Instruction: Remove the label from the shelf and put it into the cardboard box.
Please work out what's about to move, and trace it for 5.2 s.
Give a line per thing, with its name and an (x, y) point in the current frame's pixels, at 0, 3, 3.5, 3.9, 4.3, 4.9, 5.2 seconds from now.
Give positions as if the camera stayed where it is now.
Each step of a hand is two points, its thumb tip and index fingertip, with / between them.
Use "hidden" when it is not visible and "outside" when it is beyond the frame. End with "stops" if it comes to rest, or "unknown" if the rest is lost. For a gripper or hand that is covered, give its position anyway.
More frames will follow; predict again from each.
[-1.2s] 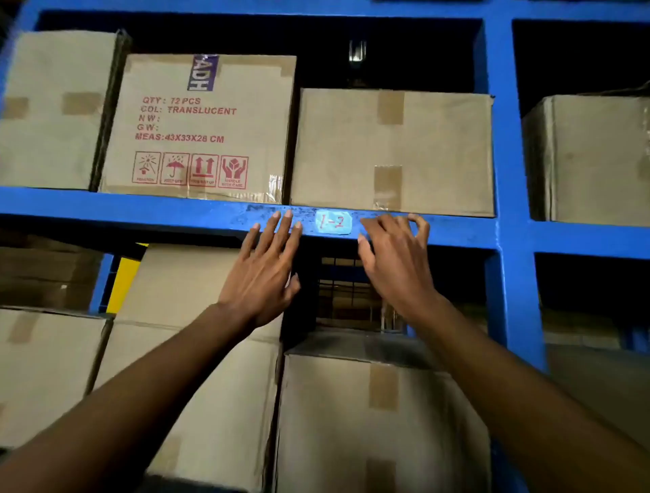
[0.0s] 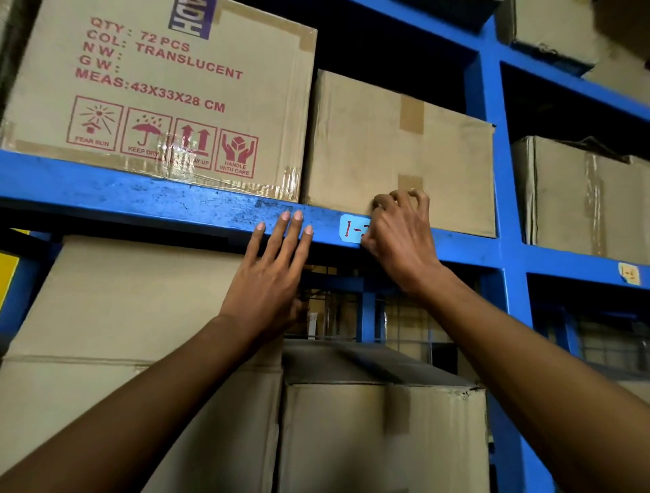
left hand: (289, 303)/(300, 230) outside outside outside outside outside outside
right hand: (372, 230)/(380, 224) outside outside outside outside outside outside

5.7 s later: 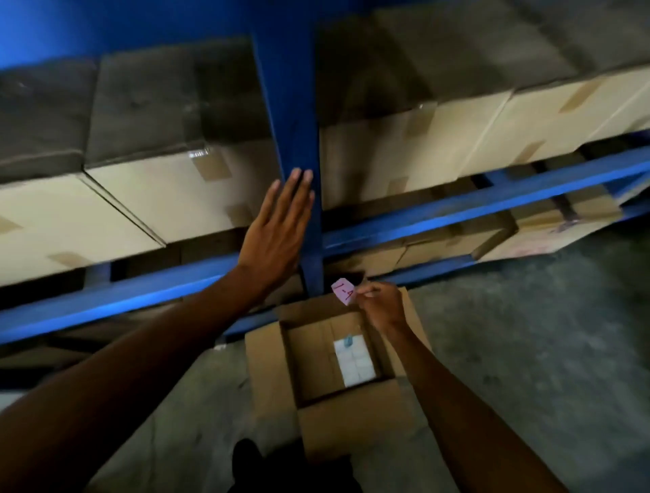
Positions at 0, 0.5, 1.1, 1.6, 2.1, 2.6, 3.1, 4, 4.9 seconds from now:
purple 1-4 label: (343, 291) (339, 356) stops
pale orange 1-3 label: hidden hidden hidden hidden hidden hidden hidden outside (340, 320)
left hand: (292, 243)/(307, 186) (292, 242)/(317, 193) (324, 176)/(361, 103) unknown
right hand: (352, 301)/(352, 299) (351, 325)/(352, 325) (414, 206)/(416, 187) unknown

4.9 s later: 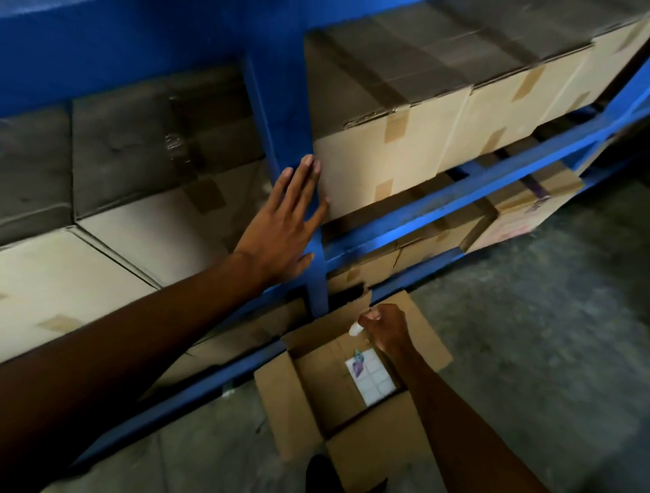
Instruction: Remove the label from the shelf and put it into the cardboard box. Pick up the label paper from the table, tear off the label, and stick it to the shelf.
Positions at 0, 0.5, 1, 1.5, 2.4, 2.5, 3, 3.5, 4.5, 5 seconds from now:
pale orange 1-3 label: (356, 328) hidden hidden hidden hidden hidden (290, 377) (290, 377) hidden hidden
salmon pink 1-5 label: outside outside outside outside (436, 96) (390, 166) (347, 341) (357, 355) hidden hidden
left hand: (319, 250)/(329, 188) (316, 250)/(331, 191) (384, 100)/outside (391, 105)/outside (313, 193)/(323, 135) (309, 212)/(325, 156) (284, 285)/(301, 243) (292, 278)/(306, 243) outside unknown
right hand: (359, 319)/(365, 318) (381, 300)/(377, 308) (531, 41)/(538, 27) outside (439, 99)/(446, 101) (402, 164)/(410, 162) (364, 341)/(364, 342) (375, 346)/(375, 344) unknown

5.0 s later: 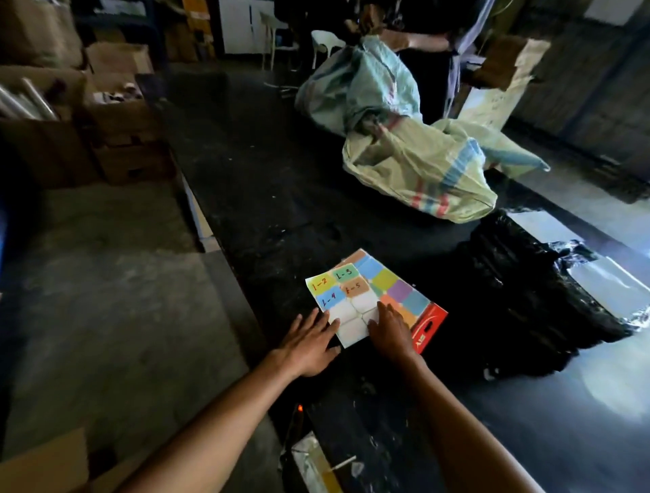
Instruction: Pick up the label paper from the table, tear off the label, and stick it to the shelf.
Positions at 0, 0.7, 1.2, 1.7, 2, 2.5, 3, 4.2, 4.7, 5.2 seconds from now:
white label sheet: (345, 303) (296, 303) (231, 283) outside hidden hidden hidden hidden hidden hidden
lime green 1-2 label: (321, 283) (276, 279) (211, 246) outside hidden hidden hidden hidden hidden hidden
blue 1-4 label: (330, 298) (279, 295) (213, 267) outside hidden hidden hidden hidden hidden hidden
left hand: (340, 345)/(337, 315) (281, 319)/(263, 313) (207, 303)/(197, 316) outside unknown
right hand: (371, 320)/(380, 303) (322, 329)/(323, 329) (266, 287)/(262, 293) outside unknown

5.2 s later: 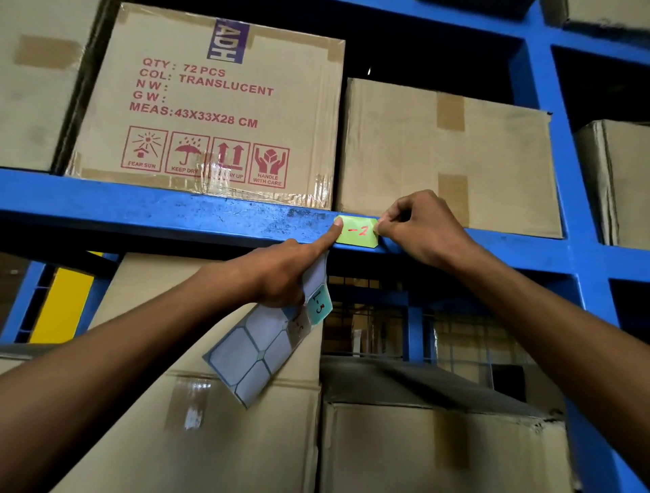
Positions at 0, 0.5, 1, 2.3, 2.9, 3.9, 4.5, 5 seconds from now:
white label sheet: (271, 333) (265, 346) (269, 358) (470, 460) outside hidden outside outside
blue 1-4 label: hidden hidden hidden (424, 398) outside outside outside outside
left hand: (300, 300)/(339, 212) (300, 307)/(343, 226) (304, 321)/(339, 228) (414, 342)/(408, 284) outside/(309, 488) outside outside outside
right hand: (381, 220)/(379, 228) (386, 242)/(366, 206) (391, 282)/(370, 231) (466, 397)/(449, 358) outside outside outside outside

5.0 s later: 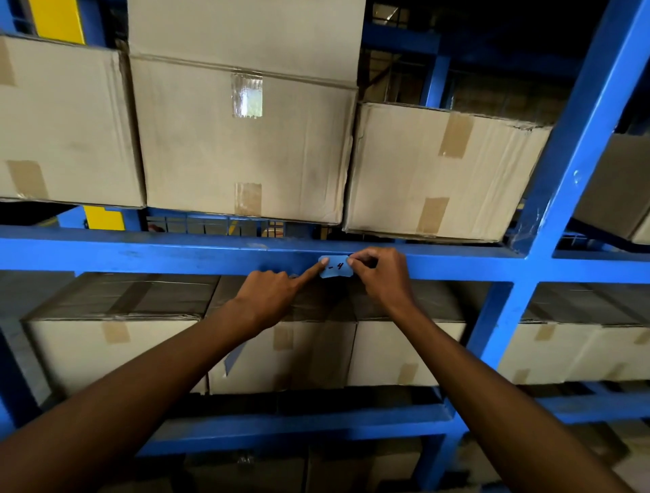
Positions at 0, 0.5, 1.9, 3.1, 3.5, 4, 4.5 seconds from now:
white label sheet: (235, 356) (234, 356) (238, 365) (649, 266) outside outside outside
left hand: (294, 290)/(328, 250) (295, 288)/(329, 247) (294, 303)/(326, 262) outside outside outside outside
right hand: (350, 258)/(350, 255) (351, 257)/(361, 265) (386, 296)/(347, 271) outside outside outside outside

